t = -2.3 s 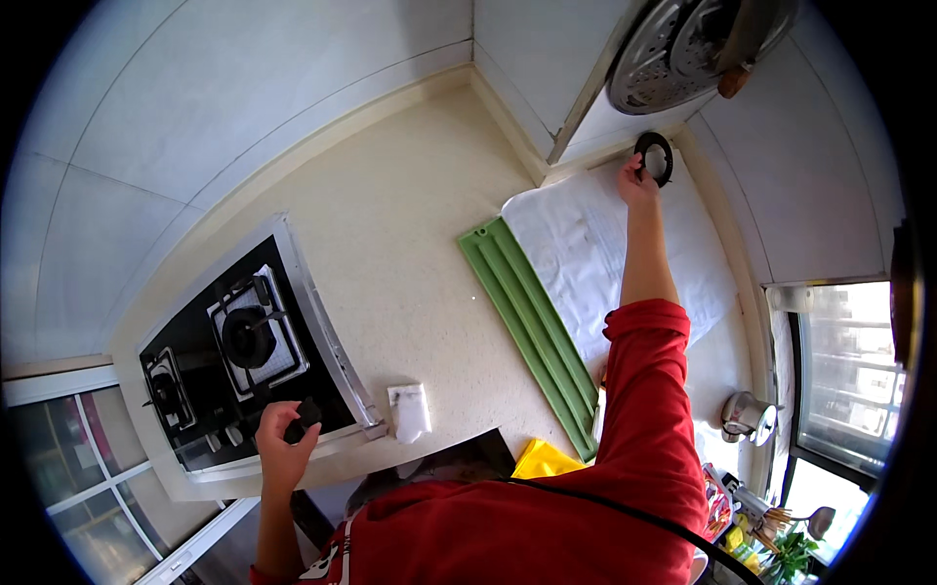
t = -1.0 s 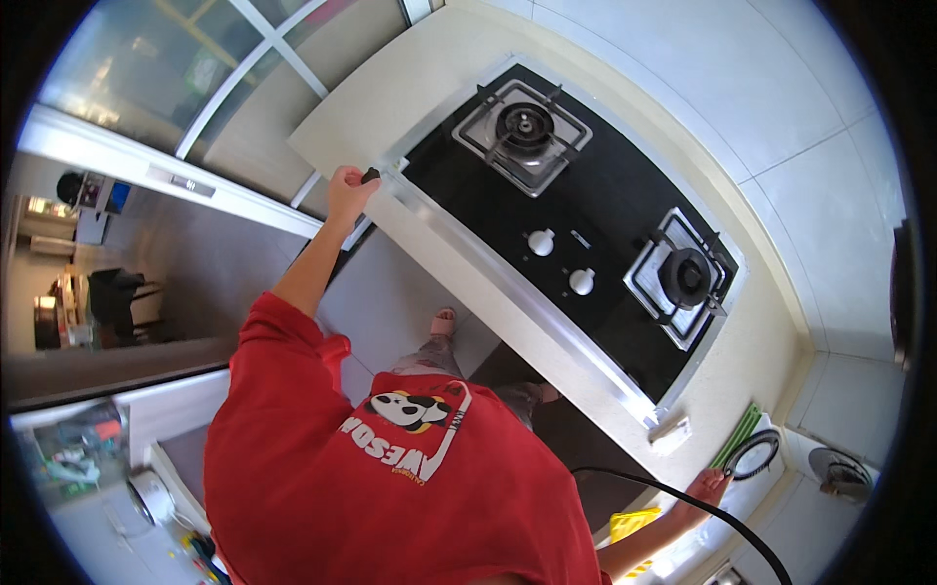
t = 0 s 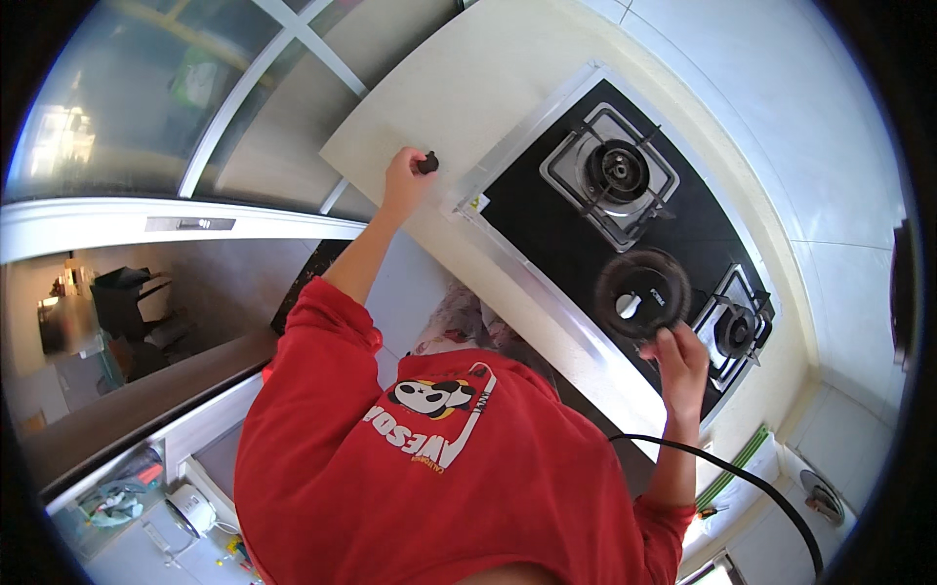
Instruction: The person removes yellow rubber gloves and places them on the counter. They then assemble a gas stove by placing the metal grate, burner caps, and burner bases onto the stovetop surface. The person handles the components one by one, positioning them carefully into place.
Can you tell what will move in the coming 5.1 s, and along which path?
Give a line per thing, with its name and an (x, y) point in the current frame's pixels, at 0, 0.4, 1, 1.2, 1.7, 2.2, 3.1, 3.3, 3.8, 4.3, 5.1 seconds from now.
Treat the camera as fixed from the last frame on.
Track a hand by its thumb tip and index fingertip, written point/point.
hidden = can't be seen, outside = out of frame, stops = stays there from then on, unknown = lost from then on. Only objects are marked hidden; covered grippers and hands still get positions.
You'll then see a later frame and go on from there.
black burner ring: (643, 297) (491, 203) (489, 203) (490, 202) (489, 203) (489, 203) (489, 203) (489, 203) (491, 204) (496, 222) (567, 238)
square black metal grate: (611, 174) (611, 174) (611, 174) (611, 174) (611, 174) (622, 168) (491, 84) stops
left hand: (431, 173)/(421, 158) (456, 200)/(455, 196) (457, 196)/(456, 192) (456, 195)/(456, 191) (447, 190)/(449, 187) (433, 184)/(436, 182) (421, 107)/(425, 109) (410, 130)/(414, 124) (462, 213)/(464, 191) (475, 220)/(474, 207) (548, 235)/(558, 209)
right hand: (662, 329)/(649, 330) (516, 230)/(508, 237) (504, 232)/(511, 248) (508, 236)/(523, 250) (635, 230)/(632, 248) (648, 227)/(642, 242) (509, 133)/(516, 141) (511, 140)/(513, 146) (518, 212)/(534, 226) (522, 220)/(527, 229) (591, 236)/(577, 207)

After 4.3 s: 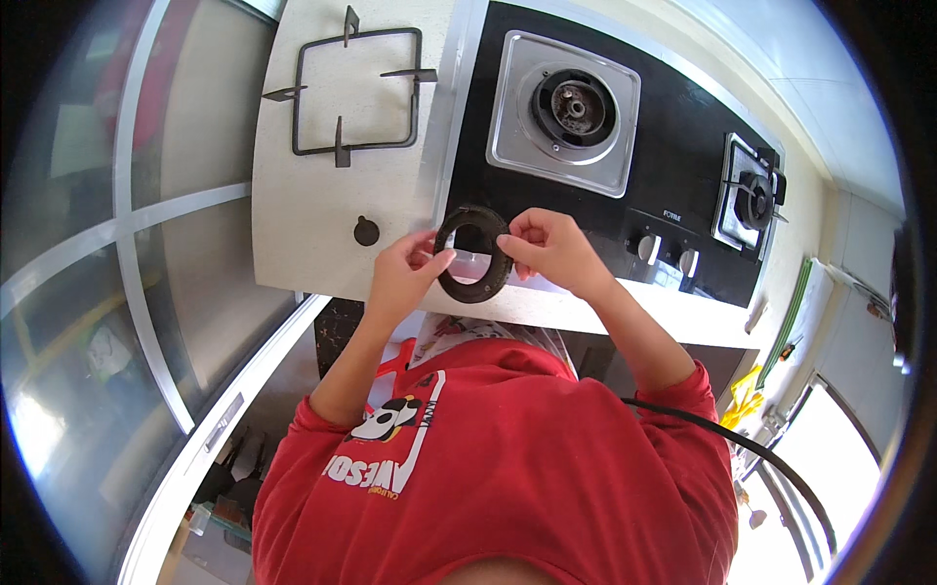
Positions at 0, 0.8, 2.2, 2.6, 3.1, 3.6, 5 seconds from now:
black burner ring: (473, 254) (567, 259) (554, 158) (541, 164) (562, 155) (585, 110) (600, 116)
left hand: (448, 256)/(436, 235) (538, 244)/(532, 205) (502, 165)/(498, 137) (529, 231)/(499, 106) (543, 220)/(533, 97) (538, 152)/(599, 90) (546, 139)/(613, 98)
right hand: (501, 241)/(510, 244) (604, 274)/(554, 195) (578, 202)/(581, 189) (557, 220)/(571, 205) (564, 219)/(579, 199) (616, 238)/(609, 230) (635, 260)/(629, 253)

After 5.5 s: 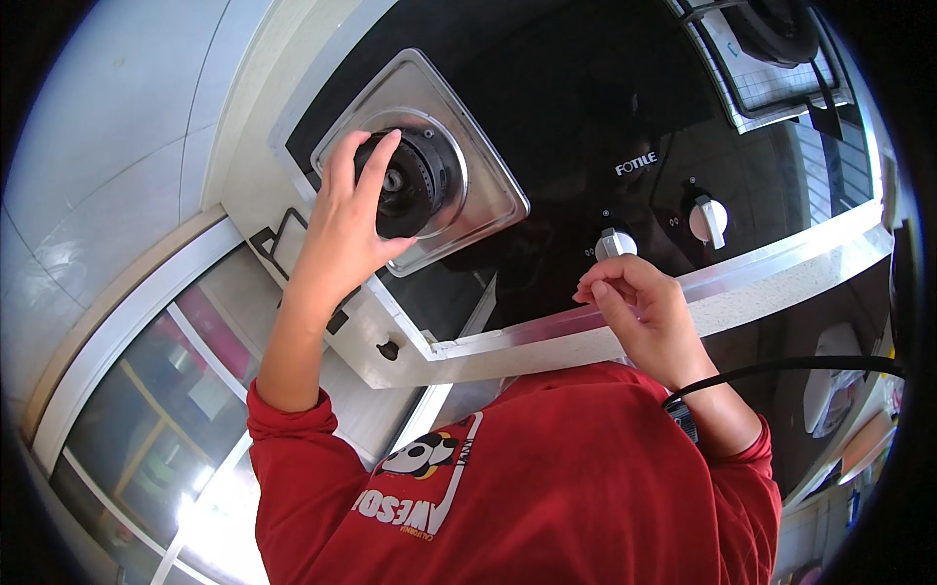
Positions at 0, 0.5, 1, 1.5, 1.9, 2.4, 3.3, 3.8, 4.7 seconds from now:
square black metal grate: (763, 47) (763, 47) (763, 47) (763, 47) (763, 47) (763, 47) (763, 47) (729, 11) (770, 18)
left hand: (403, 234)/(402, 133) (405, 236)/(392, 143) (409, 240)/(395, 140) (405, 236)/(399, 135) (410, 235)/(398, 134) (405, 232)/(386, 135) (640, 251)/(660, 239) (741, 112)/(719, 79) (646, 52)/(633, 39)

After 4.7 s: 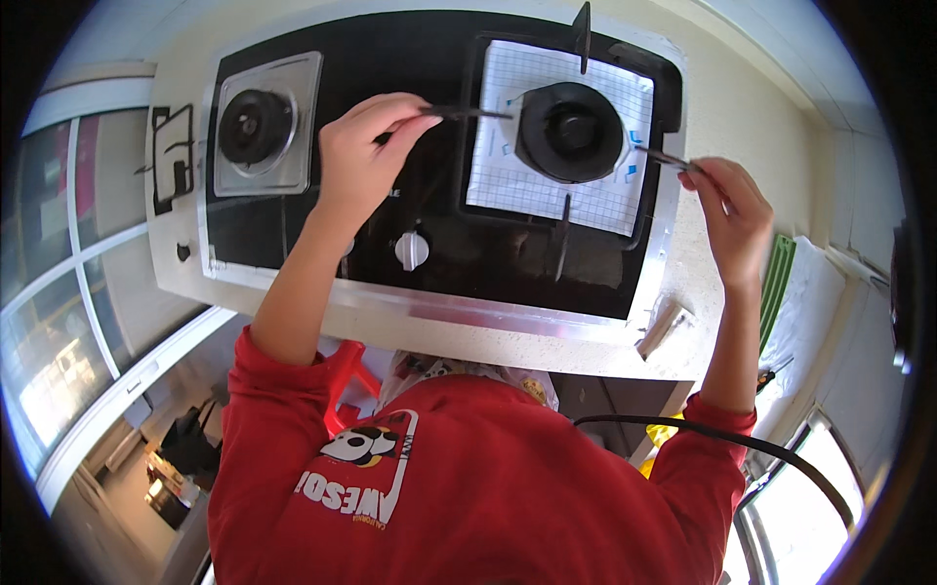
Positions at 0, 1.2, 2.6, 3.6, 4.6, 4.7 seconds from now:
square black metal grate: (568, 142) (452, 284) (429, 278) stops
black burner ring: (570, 132) (570, 132) (669, 197) (599, 199) (586, 110) (586, 115)
left hand: (417, 121)/(414, 111) (348, 292)/(352, 280) (511, 279)/(538, 235) (553, 160)/(568, 137) (537, 139)/(630, 85) (538, 139)/(631, 94)
right hand: (691, 178)/(692, 165) (542, 327)/(538, 316) (731, 231)/(673, 144) (597, 260)/(599, 233) (604, 328)/(607, 315) (601, 336)/(605, 323)

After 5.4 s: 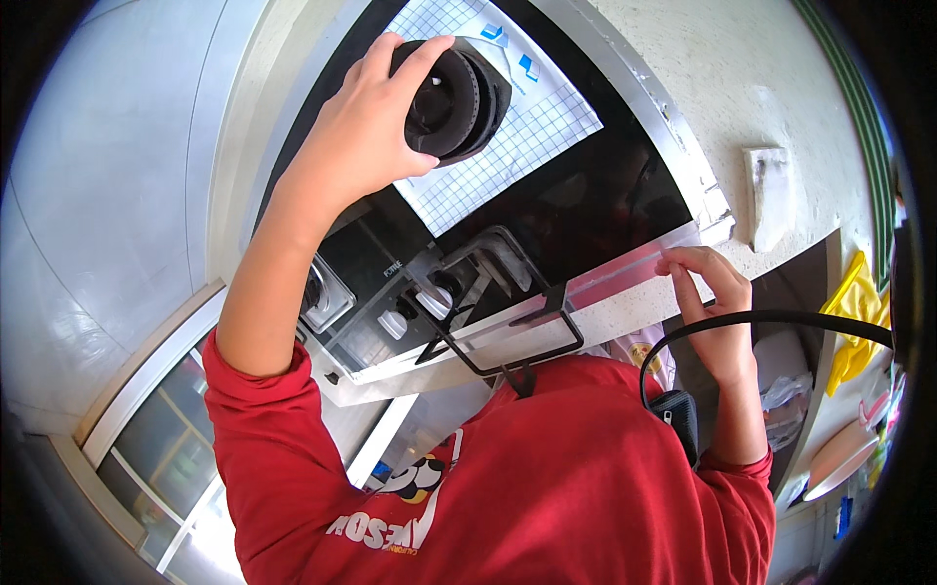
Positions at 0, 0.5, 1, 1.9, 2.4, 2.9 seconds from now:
square black metal grate: (493, 300) (493, 300) (493, 300) (493, 300) (493, 300) (507, 282)
black burner ring: (433, 98) (448, 101) (452, 98) (440, 95) stops
left hand: (420, 147)/(448, 42) (432, 148)/(460, 47) (455, 152)/(463, 51) (483, 366)/(469, 357) (447, 345)/(427, 335) (444, 329)/(437, 319)
right hand: (675, 269)/(670, 255) (668, 264)/(664, 250) (669, 272)/(663, 254) (598, 331)/(583, 317) (594, 269)/(580, 248) (582, 270)/(577, 262)

